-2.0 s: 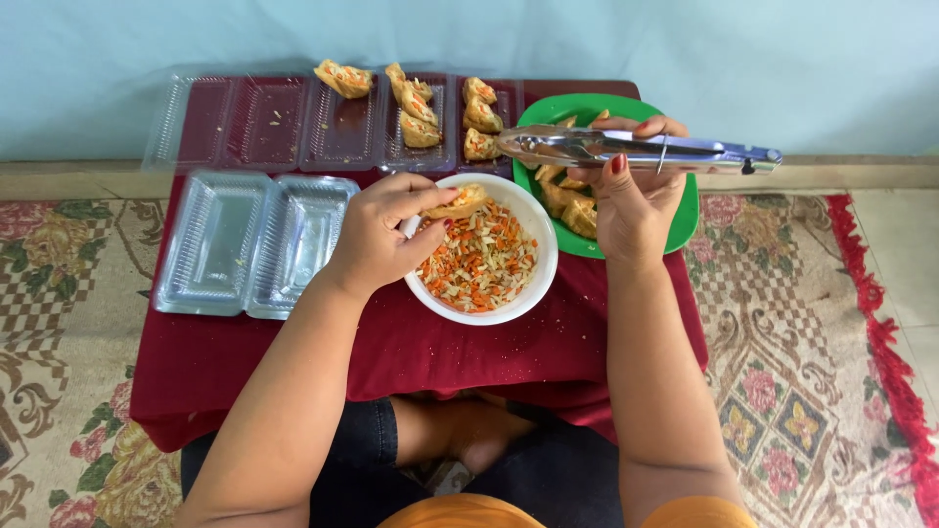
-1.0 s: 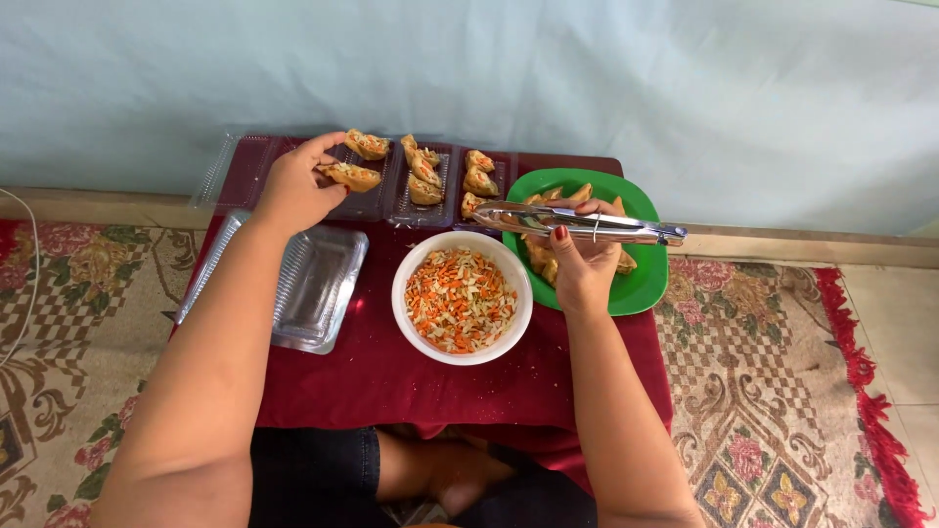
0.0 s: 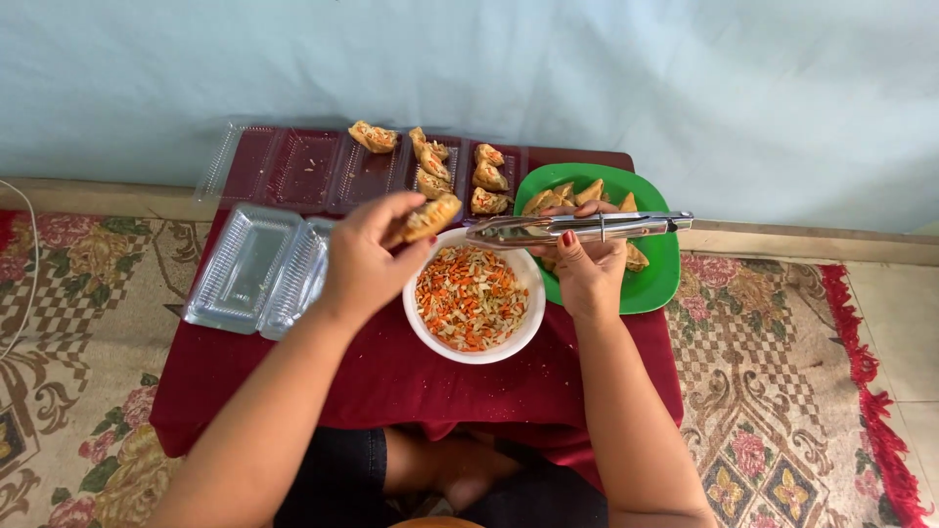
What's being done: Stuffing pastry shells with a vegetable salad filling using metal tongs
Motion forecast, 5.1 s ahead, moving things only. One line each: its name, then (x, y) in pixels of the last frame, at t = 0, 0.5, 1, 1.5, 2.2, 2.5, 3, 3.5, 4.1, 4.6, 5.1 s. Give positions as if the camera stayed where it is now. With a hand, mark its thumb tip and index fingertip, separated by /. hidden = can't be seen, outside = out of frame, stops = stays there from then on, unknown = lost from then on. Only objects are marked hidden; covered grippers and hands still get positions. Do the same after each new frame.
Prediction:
stuffed triangular pastry shell: (430, 217) (443, 258) (445, 264) (448, 277) (464, 275) (421, 236) (366, 171) stops
left hand: (423, 239)/(425, 200) (446, 280)/(442, 234) (428, 292)/(441, 240) (434, 291)/(443, 231) (432, 289)/(447, 259) (400, 255)/(403, 219) (350, 186)/(347, 162) (345, 172)/(344, 154) (347, 177)/(345, 149) (346, 174)/(358, 156) (344, 167)/(359, 154)
right hand: (566, 228)/(584, 212) (549, 238)/(566, 219) (545, 240)/(561, 220) (546, 242)/(562, 219) (554, 231)/(571, 214) (566, 226)/(581, 213) (568, 233)/(584, 217) (560, 237)/(579, 221) stops

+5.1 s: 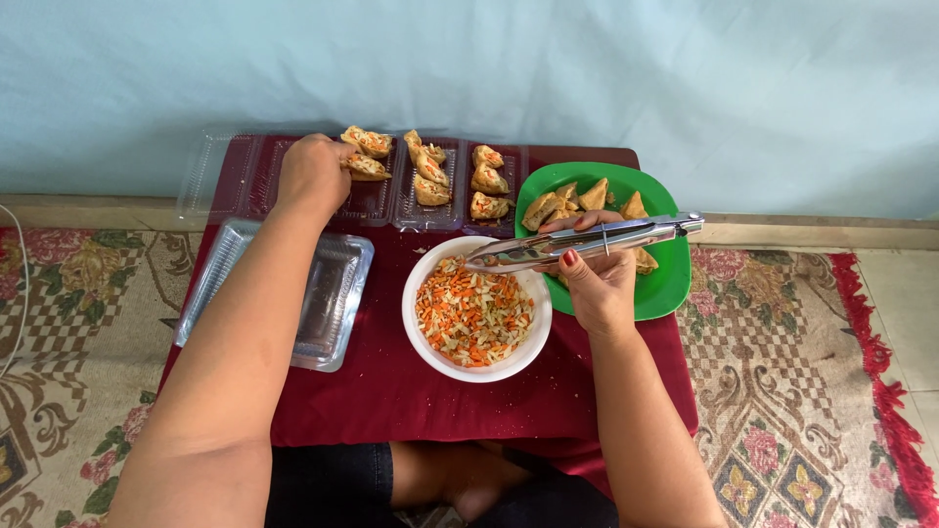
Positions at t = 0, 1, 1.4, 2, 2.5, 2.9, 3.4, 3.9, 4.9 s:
metal tongs: (582, 242) (581, 242) (582, 242) (584, 242) (586, 240) (594, 236) (648, 220) (640, 221) (634, 222)
left hand: (339, 170)/(354, 155) (333, 168)/(338, 149) (298, 199)/(316, 181) (313, 195)/(328, 187) (315, 188)/(326, 180) (297, 151)/(296, 173) (319, 187)/(309, 170) (328, 190)/(324, 177) (338, 174)/(346, 161)
right hand: (564, 245)/(582, 225) (560, 244)/(578, 227) (560, 246)/(579, 227) (563, 245)/(581, 227) (563, 244)/(581, 226) (573, 239)/(593, 221) (632, 214)/(653, 207) (624, 214)/(648, 207) (615, 214)/(637, 207)

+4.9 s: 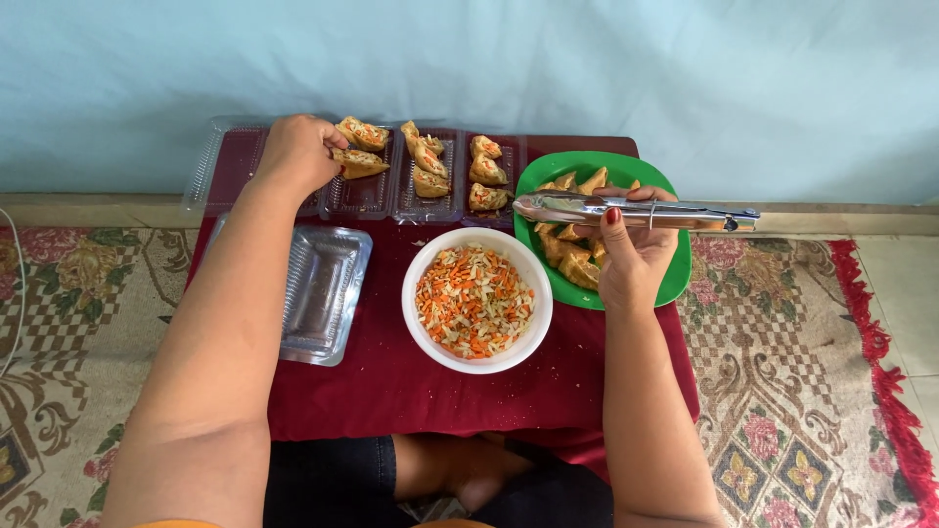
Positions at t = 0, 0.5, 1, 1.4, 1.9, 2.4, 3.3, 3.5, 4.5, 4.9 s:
metal tongs: (635, 213) (630, 213) (626, 214) (621, 215) (618, 214) (618, 215) (656, 211) (694, 205) (736, 228) (707, 227)
stuffed triangular pastry shell: (359, 163) (349, 160) (288, 134) (300, 135) stops
open triangular pastry shell: (580, 271) (580, 271) (580, 271) (580, 271) (580, 271) (580, 271) (580, 271) (580, 271) (580, 271) (600, 247)
left hand: (334, 168)/(342, 154) (320, 161)/(332, 145) (264, 143)/(271, 128) (275, 142)/(283, 126) (299, 139)/(309, 131) (356, 159)/(357, 170) (386, 332)/(371, 303) (368, 357)/(366, 318) (441, 182)/(444, 198) (458, 212)/(459, 209)
right hand: (616, 204)/(638, 197) (609, 206)/(633, 198) (604, 208)/(628, 200) (597, 210)/(621, 200) (592, 211)/(617, 201) (592, 210)/(618, 201) (628, 200)/(651, 194) (657, 195)/(683, 190) (689, 240)/(714, 214) (652, 243)/(680, 219)

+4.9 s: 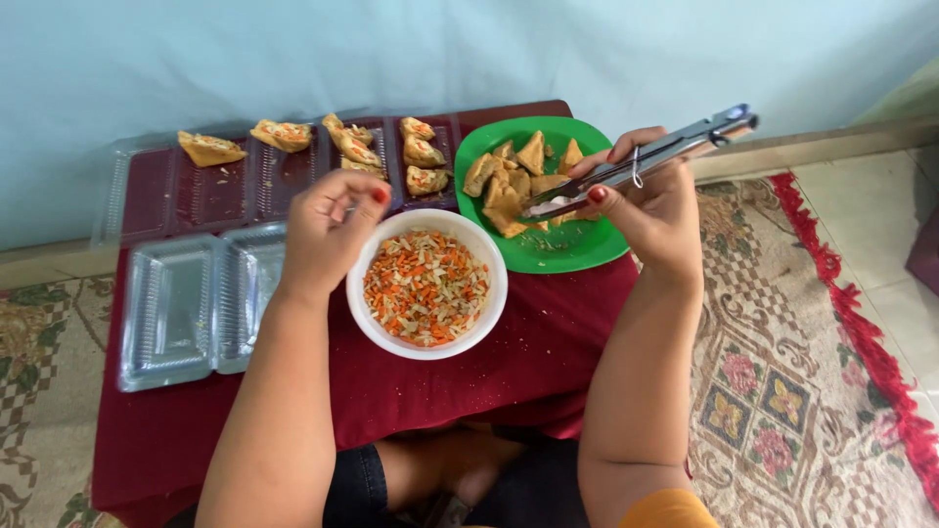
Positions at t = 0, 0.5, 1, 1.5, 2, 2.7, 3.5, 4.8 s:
metal tongs: (640, 163) (514, 132) (452, 197) (493, 246) (504, 206) (515, 195) (558, 160) (504, 208)
open triangular pastry shell: (550, 213) (374, 190) (395, 184) (398, 186) (402, 186) (412, 191) (420, 214) (412, 206)
left hand: (386, 193)/(388, 190) (344, 192)/(341, 177) (358, 179)/(359, 170) (367, 182)/(370, 175) (370, 187)/(368, 174) (373, 216)/(367, 195) (388, 236)/(377, 220) (375, 230)/(377, 188)
right hand: (589, 189)/(614, 161) (466, 205)/(464, 149) (432, 251)/(428, 213) (488, 307)/(468, 278) (475, 256)/(471, 213) (488, 238)/(488, 195) (522, 189)/(554, 146) (479, 252)/(477, 215)

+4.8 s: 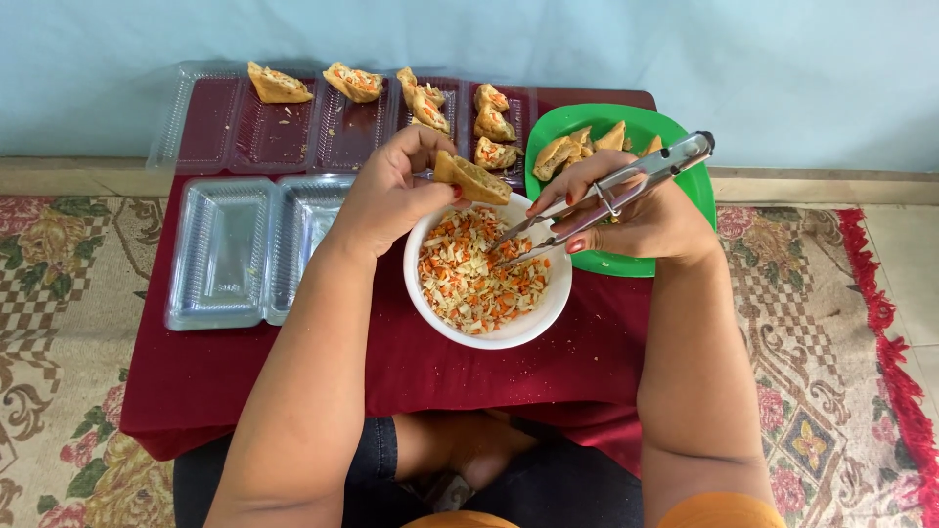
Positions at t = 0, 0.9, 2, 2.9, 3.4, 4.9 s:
metal tongs: (605, 198) (663, 158) (653, 165) (637, 182) (614, 188) (680, 148)
open triangular pastry shell: (472, 179) (481, 198) (475, 179) (471, 172) (475, 186) (481, 181)
left hand: (449, 199)/(460, 154) (457, 218)/(475, 181) (464, 206)/(465, 165) (459, 201)/(463, 156) (454, 200)/(462, 167) (467, 202)/(450, 177)
right hand: (566, 242)/(572, 201) (615, 191)/(657, 143) (606, 194)/(641, 149) (587, 219)/(608, 172) (561, 229)/(585, 190) (644, 169)/(683, 125)

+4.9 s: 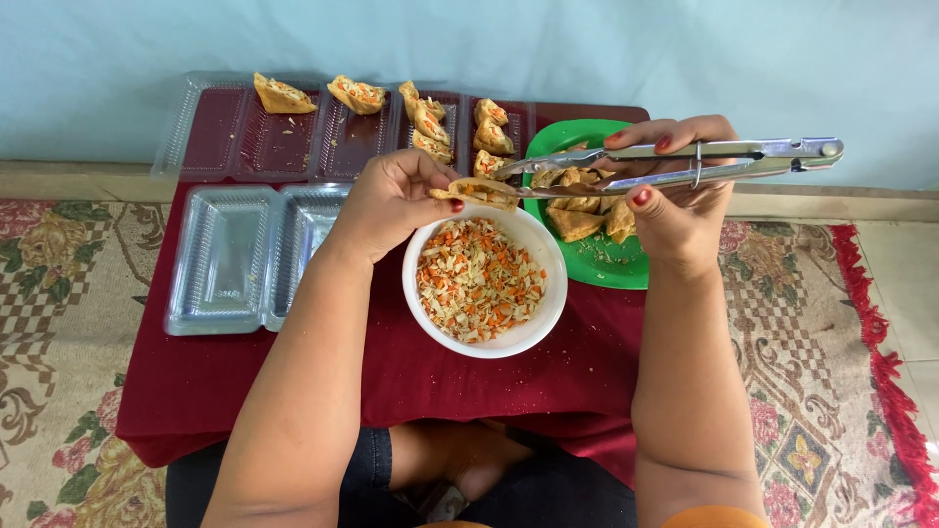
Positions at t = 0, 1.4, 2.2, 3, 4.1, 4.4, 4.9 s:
metal tongs: (672, 166) (612, 226) (611, 234) (581, 266) (533, 272) (597, 215) (603, 212)
open triangular pastry shell: (480, 194) (450, 194) (456, 197) stops
left hand: (465, 214)/(449, 189) (435, 216)/(419, 206) (432, 220)/(427, 207) stops
right hand: (637, 185)/(675, 144) (557, 273)/(582, 213) (555, 275)/(585, 219) (537, 304)/(547, 260) (498, 304)/(487, 275) (550, 263)/(562, 215) (558, 255)/(571, 212)

